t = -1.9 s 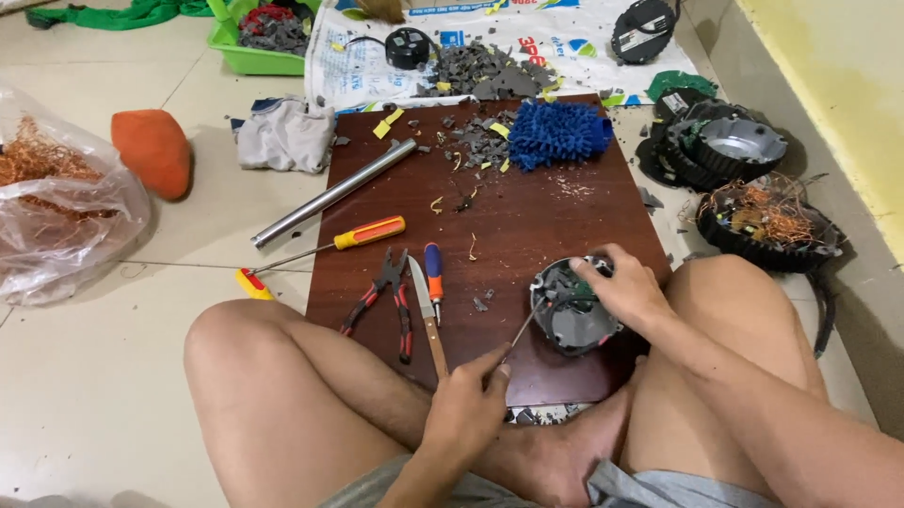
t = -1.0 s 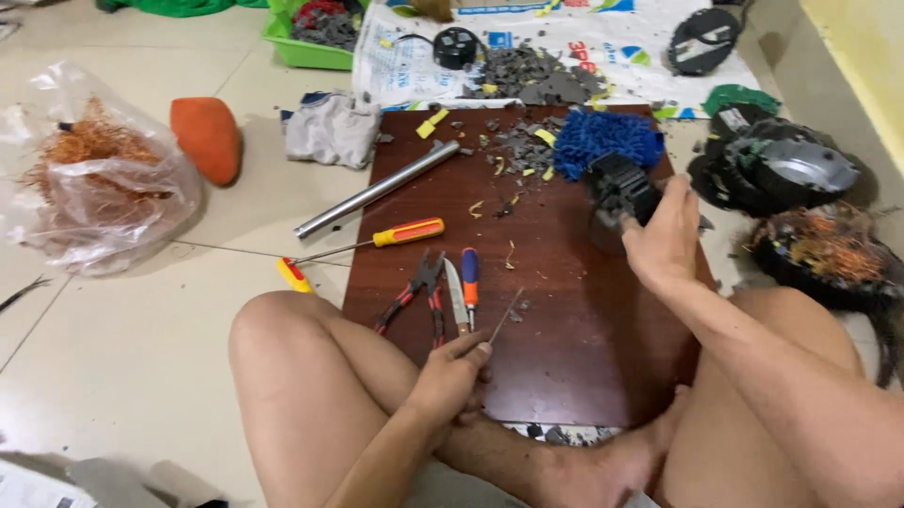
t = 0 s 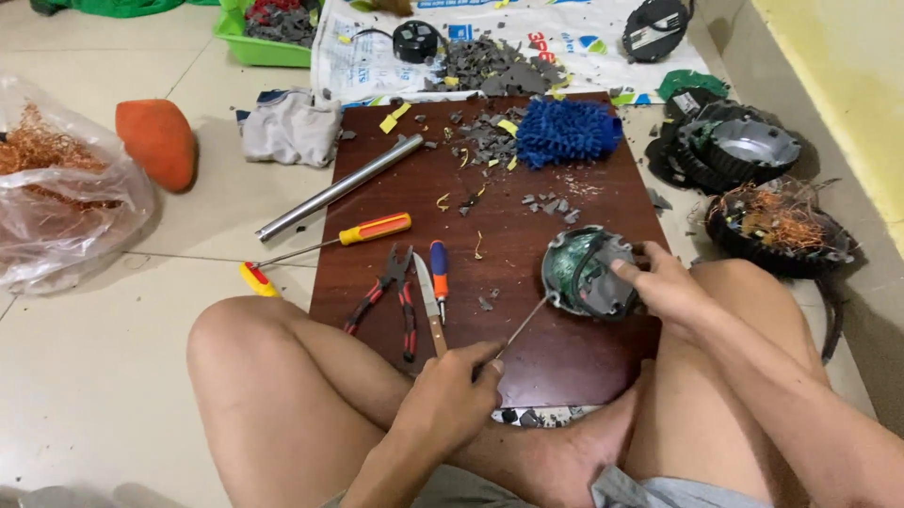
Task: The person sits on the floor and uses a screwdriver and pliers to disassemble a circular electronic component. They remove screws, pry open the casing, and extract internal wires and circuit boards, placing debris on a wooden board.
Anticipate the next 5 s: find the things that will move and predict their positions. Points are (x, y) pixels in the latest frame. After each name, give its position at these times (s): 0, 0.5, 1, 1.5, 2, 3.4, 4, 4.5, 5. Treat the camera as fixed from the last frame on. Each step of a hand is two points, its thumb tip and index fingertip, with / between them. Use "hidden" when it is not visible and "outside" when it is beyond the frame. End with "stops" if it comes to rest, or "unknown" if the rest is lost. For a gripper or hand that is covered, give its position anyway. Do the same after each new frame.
round motor housing with green circuit board: (589, 272) (594, 286) (593, 298) (593, 297) (597, 281) (592, 285) (592, 281) (596, 280) (605, 267)
purple-handled screwdriver: (508, 341) (536, 355) (545, 364) (564, 353) hidden (542, 337) (543, 330) (557, 325) (570, 321)
left hand: (491, 372)/(502, 353) (518, 379)/(528, 364) (527, 390)/(536, 379) (571, 407)/(559, 398) (641, 382)/(583, 374) (534, 364)/(540, 367) (528, 355)/(531, 359) (539, 348)/(540, 353) (571, 352)/(576, 338)
right hand: (619, 264)/(625, 253) (621, 256)/(617, 259) (594, 302)/(625, 277) (600, 302)/(626, 278) (610, 287)/(638, 253) (598, 291)/(637, 259) (595, 287)/(635, 256) (598, 284)/(629, 250) (613, 274)/(646, 246)

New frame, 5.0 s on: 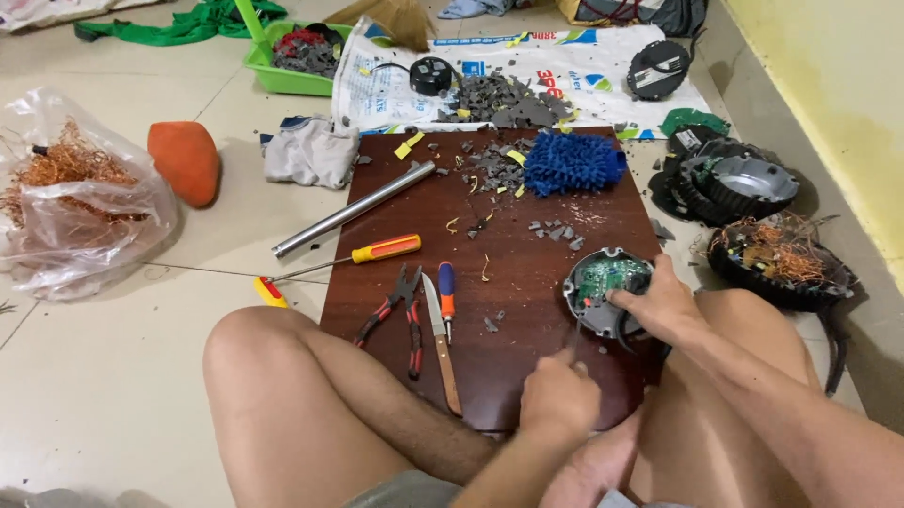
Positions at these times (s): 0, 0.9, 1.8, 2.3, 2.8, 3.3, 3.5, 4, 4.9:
round motor housing with green circuit board: (609, 292) (594, 312) (602, 310) (598, 310) (598, 308) (609, 303) (608, 299) (599, 308) (591, 314)
purple-handled screwdriver: (573, 343) (564, 349) (555, 355) (548, 355) (565, 349) (580, 342) (570, 347) (543, 359) (550, 359)
left hand: (575, 374)/(580, 360) (537, 391)/(531, 394) (556, 395)/(545, 397) (526, 370)/(546, 364) (557, 364)/(549, 358) (577, 387)/(574, 386) (565, 368)/(562, 368) (527, 377)/(541, 373) (534, 380)/(545, 372)
right hand: (616, 299)/(650, 272) (602, 318)/(630, 286) (605, 315)/(647, 289) (604, 317)/(639, 288) (606, 314)/(638, 280) (622, 313)/(654, 285) (620, 312)/(649, 281) (612, 318)/(639, 287) (605, 324)/(622, 281)

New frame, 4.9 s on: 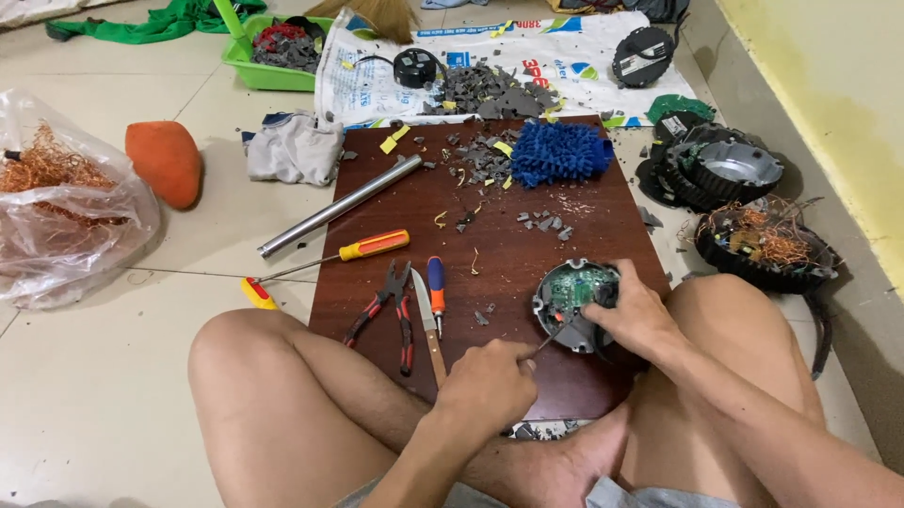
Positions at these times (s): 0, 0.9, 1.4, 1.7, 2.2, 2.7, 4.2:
purple-handled screwdriver: (537, 350) (567, 341) (551, 345) (541, 348) (524, 352) (528, 346) (566, 354)
left hand: (520, 371)/(531, 363) (565, 364)/(574, 349) (508, 337)/(498, 337) (516, 345)/(518, 354) (519, 378)/(524, 356) (509, 377)/(516, 367) (560, 402)/(554, 368)
right hand: (591, 313)/(607, 270) (601, 307)/(629, 269) (573, 315)/(592, 269) (568, 320)/(584, 276) (578, 310)/(593, 288) (586, 297)/(602, 289) (609, 264)/(623, 263)

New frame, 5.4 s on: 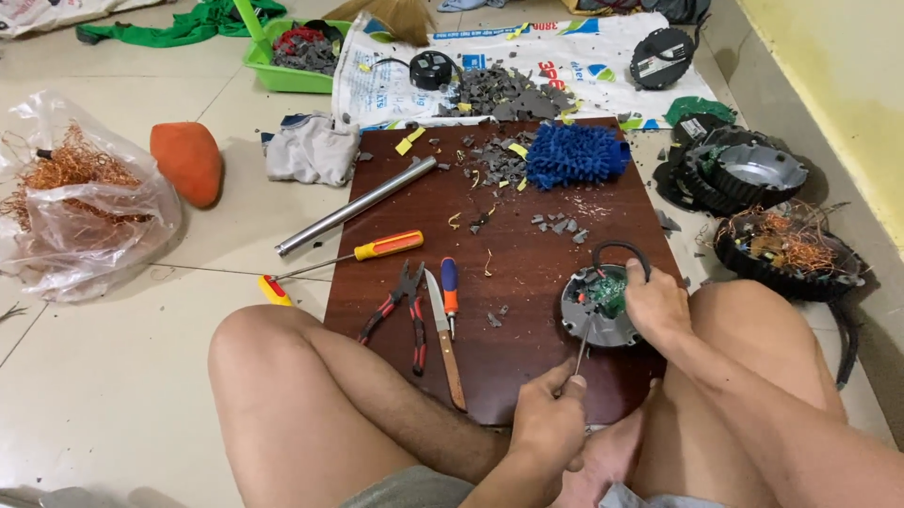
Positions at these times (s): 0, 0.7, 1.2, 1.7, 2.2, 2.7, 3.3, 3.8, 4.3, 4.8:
purple-handled screwdriver: (578, 365) (589, 360) (583, 367) (589, 365) (596, 362) (619, 355) (577, 363) (578, 360) (590, 369) (547, 330)
left hand: (574, 382)/(577, 362) (542, 406)/(542, 403) (579, 398)/(586, 394) (589, 414)/(578, 412) (575, 376)/(576, 366) (556, 396)/(555, 394) (513, 365)/(523, 353) (525, 365)/(535, 358) (536, 366)/(551, 353) (505, 359)/(507, 333)
right hand: (636, 263)/(632, 287) (624, 268)/(623, 279) (631, 269)/(626, 293) (625, 271)/(622, 285) (630, 278)/(623, 292) (642, 276)/(638, 289) (647, 276)/(641, 289) (637, 277)/(634, 289) (641, 279)/(634, 292) (649, 276)/(645, 289)

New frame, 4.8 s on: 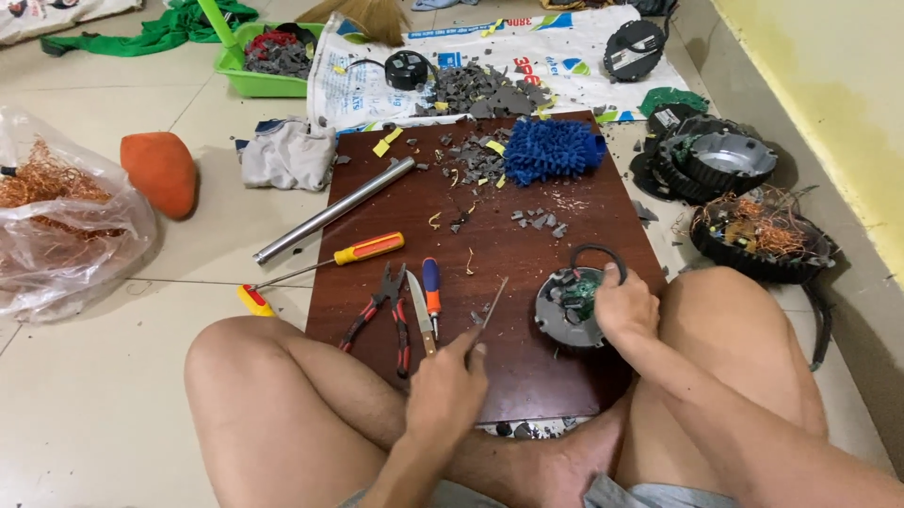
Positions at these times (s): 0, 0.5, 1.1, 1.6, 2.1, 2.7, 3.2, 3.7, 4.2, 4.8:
round motor housing with green circuit board: (573, 308) (571, 306) (571, 315) (564, 319) (560, 327) (560, 327) (556, 332) (551, 306) stops
purple-handled screwdriver: (482, 327) (559, 300) stops
red and black pliers: (384, 310) (386, 309) (382, 299) (472, 304) (488, 319) (489, 367) (502, 377) (544, 382) (560, 359) (558, 343)
left hand: (476, 357)/(478, 330) (382, 319)/(360, 314) (385, 328)/(362, 325) (455, 317)/(445, 306) (500, 335)/(485, 302) (519, 368)/(509, 370) (524, 365)/(520, 380) (557, 360)/(564, 364) (560, 347)/(578, 362) (539, 336)/(588, 342)
right hand: (615, 267)/(613, 280) (612, 265)/(616, 283) (594, 278)/(612, 287) (563, 309)/(588, 290) (548, 311)/(579, 294) (567, 284)/(581, 296) (562, 287)/(580, 289) (550, 280)/(571, 277) (567, 277)/(585, 273) (558, 278)/(572, 287)

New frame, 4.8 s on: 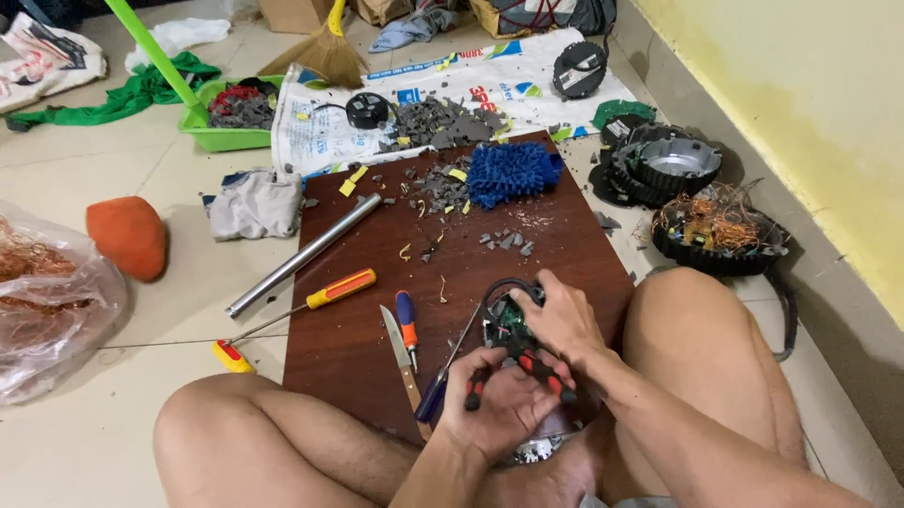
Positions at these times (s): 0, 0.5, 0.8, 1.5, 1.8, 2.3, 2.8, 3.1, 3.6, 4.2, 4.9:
round motor housing with green circuit board: (517, 322) (531, 325) (523, 328) (526, 332) (515, 346) (520, 338) (503, 344) stops
red and black pliers: (517, 360) (538, 382) (470, 361) (460, 323) (464, 324) (465, 348) (431, 348) (473, 360) (454, 363) (450, 374) (475, 366)
left hand: (500, 354)/(547, 355) (534, 366)/(565, 375) (470, 386)/(457, 387) (450, 326)/(438, 303) (466, 332)/(449, 303) (460, 364)/(433, 334) (451, 360)/(441, 359) (468, 369)/(451, 376) (459, 366)/(447, 382) (466, 366)/(452, 376) (471, 390)/(452, 401)
right hand: (519, 293)/(534, 300) (537, 287)/(564, 285) (516, 308)/(544, 285) (533, 302)/(532, 293) (530, 309)/(530, 317) (554, 292)/(556, 303) (522, 287)/(510, 301) (529, 286)/(511, 299) (516, 323)/(527, 330) (500, 317)/(513, 313) (539, 312)/(526, 313)

